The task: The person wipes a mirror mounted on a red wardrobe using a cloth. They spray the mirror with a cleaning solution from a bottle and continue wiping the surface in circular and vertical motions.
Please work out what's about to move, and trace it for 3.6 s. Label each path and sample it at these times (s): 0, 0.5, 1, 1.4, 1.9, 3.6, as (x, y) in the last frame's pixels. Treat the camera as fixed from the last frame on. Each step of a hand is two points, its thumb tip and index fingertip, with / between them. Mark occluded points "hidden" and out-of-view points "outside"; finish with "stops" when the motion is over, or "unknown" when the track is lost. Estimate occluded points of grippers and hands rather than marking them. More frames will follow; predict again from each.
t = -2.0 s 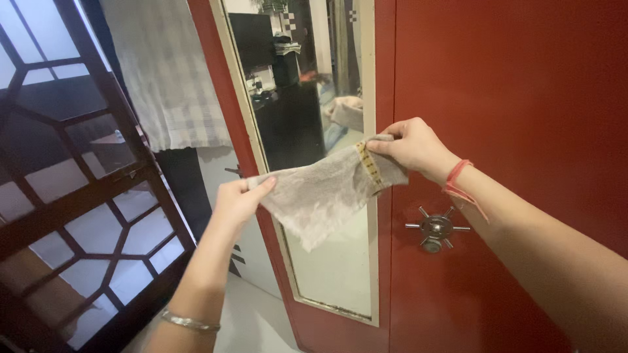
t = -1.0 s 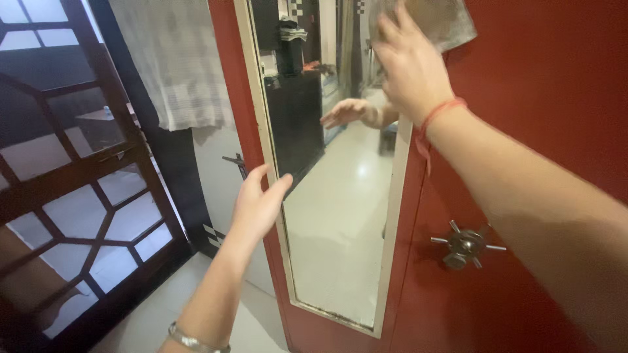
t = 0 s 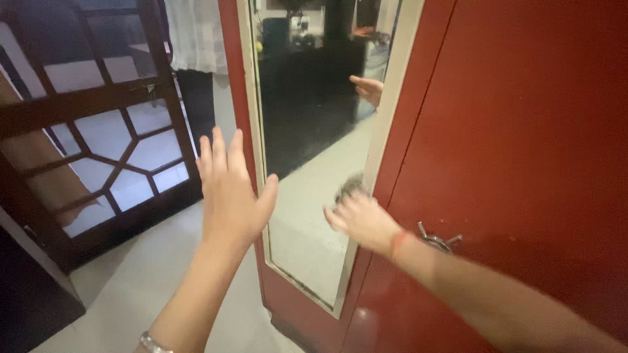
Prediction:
grey cleaning cloth: (351, 191) (349, 148) (332, 25) (315, 159) (314, 200) hidden
left hand: (273, 179)/(234, 132) (283, 143)/(249, 93) (270, 145)/(235, 98) (260, 143)/(234, 99) (256, 144)/(221, 100) (224, 122)/(198, 84)
right hand: (345, 221)/(323, 206) (344, 149)/(354, 151) (346, 51)/(338, 21) (316, 180)/(305, 160) (306, 211)/(297, 194) (308, 59)/(309, 54)

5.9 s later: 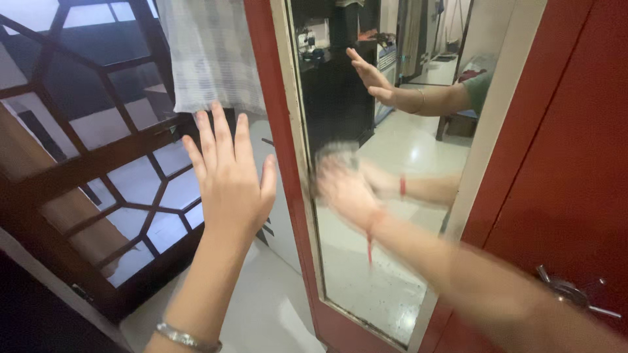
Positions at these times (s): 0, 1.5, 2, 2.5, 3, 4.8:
grey cleaning cloth: (332, 165) (361, 226) (362, 75) outside (334, 97) (347, 8)
left hand: (270, 161)/(241, 118) (269, 169)/(236, 122) (281, 136)/(242, 81) (253, 87)/(206, 19) (186, 40)/outside outside
right hand: (337, 169)/(320, 165) (377, 242)/(357, 227) (373, 112)/(358, 81) outside (368, 101)/(335, 91) (399, 20)/(365, 1)

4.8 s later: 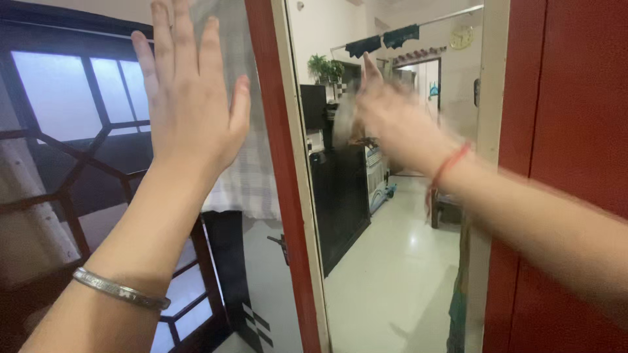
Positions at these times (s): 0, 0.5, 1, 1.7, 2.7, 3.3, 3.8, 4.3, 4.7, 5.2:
grey cleaning cloth: (351, 116) (330, 113) (316, 168) outside (308, 156) (325, 244) (309, 133) (364, 36) (339, 164) (349, 121)
left hand: (244, 85)/(211, 25) (250, 99)/(219, 38) (249, 93)/(217, 30) (235, 41)/outside (221, 54)/outside (234, 103)/(197, 50) (226, 103)/(185, 44) (255, 100)/(220, 30) (276, 96)/(243, 32) (280, 103)/(243, 37)
right hand: (391, 123)/(364, 111) (361, 121)/(336, 110) (346, 177)/(315, 165) (313, 8)/outside (315, 169)/(302, 157) (332, 251)/(319, 230) (325, 141)/(320, 120) (358, 65)/(351, 58) (361, 160)/(364, 149) (362, 144)/(352, 138)

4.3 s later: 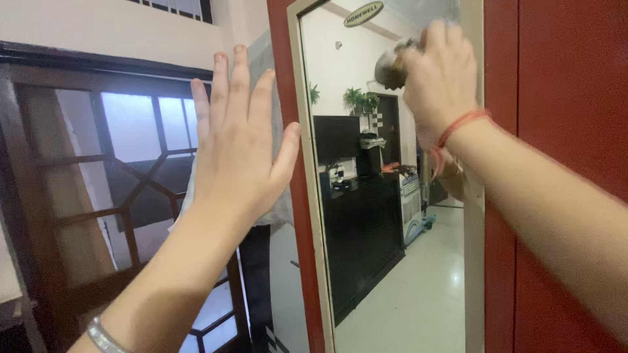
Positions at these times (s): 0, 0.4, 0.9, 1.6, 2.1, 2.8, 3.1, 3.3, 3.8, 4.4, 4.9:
grey cleaning cloth: (400, 64) (373, 184) (384, 143) (376, 25) (330, 92) (398, 145) (431, 63) (428, 69) (416, 115) (406, 68) (346, 130)
left hand: (293, 129)/(266, 70) (312, 124)/(286, 71) (315, 132)/(286, 75) (280, 83)/(250, 18) (268, 101)/(242, 48) (393, 161)/(361, 123) (391, 49)/(407, 70) (376, 74)/(385, 96) (334, 125)/(312, 119) (327, 119)/(292, 81) (314, 153)/(284, 115)
right hand: (394, 91)/(388, 84) (395, 182)/(399, 171) (397, 166)/(387, 160) (395, 33)/(391, 27) (338, 113)/(334, 98) (412, 155)/(420, 136) (434, 120)/outside (462, 80)/(438, 46) (451, 139)/(406, 123) (415, 109)/(405, 106) (363, 139)/(354, 129)

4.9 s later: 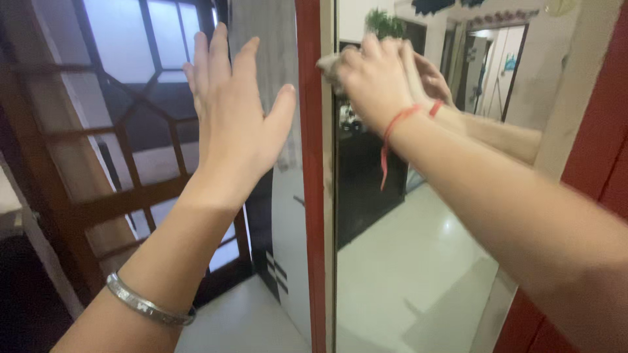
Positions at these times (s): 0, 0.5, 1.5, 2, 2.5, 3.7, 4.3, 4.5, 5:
grey cleaning cloth: (339, 69) (361, 243) (474, 268) (397, 298) outside hidden hidden outside outside
left hand: (288, 93)/(253, 40) (298, 166)/(273, 126) (345, 233)/(311, 170) outside/(294, 214) unknown
right hand: (357, 81)/(348, 68) (368, 258)/(364, 255) (473, 294)/(479, 281) (414, 333)/(390, 238) outside unknown

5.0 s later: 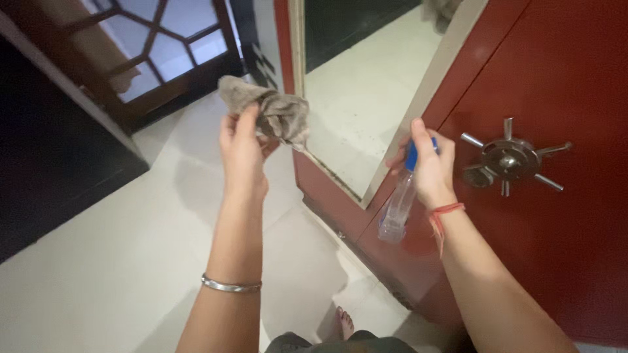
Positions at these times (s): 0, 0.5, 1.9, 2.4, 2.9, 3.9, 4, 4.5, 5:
grey cleaning cloth: (267, 110) (268, 98) (240, 109) (266, 116) (249, 107) (261, 101) (265, 101) (249, 104) (124, 64)
clear spray bottle with blue nozzle: (404, 193) (376, 188) (357, 215) (373, 236) (344, 186) (373, 207) (371, 204) (373, 206) (296, 117)
left hand: (251, 109)/(251, 107) (256, 90)/(259, 94) (225, 97)/(230, 100) (253, 104)/(256, 107) (234, 96)/(237, 100) (247, 90)/(250, 94) (252, 89)/(255, 93) (235, 93)/(239, 98) (101, 65)/(105, 59)
right hand: (417, 119)/(401, 145) (388, 112)/(373, 152) (359, 131)/(349, 168) (368, 151)/(359, 185) (342, 112)/(335, 149) (360, 127)/(355, 163) (356, 126)/(353, 162) (362, 128)/(358, 161) (269, 73)/(280, 79)

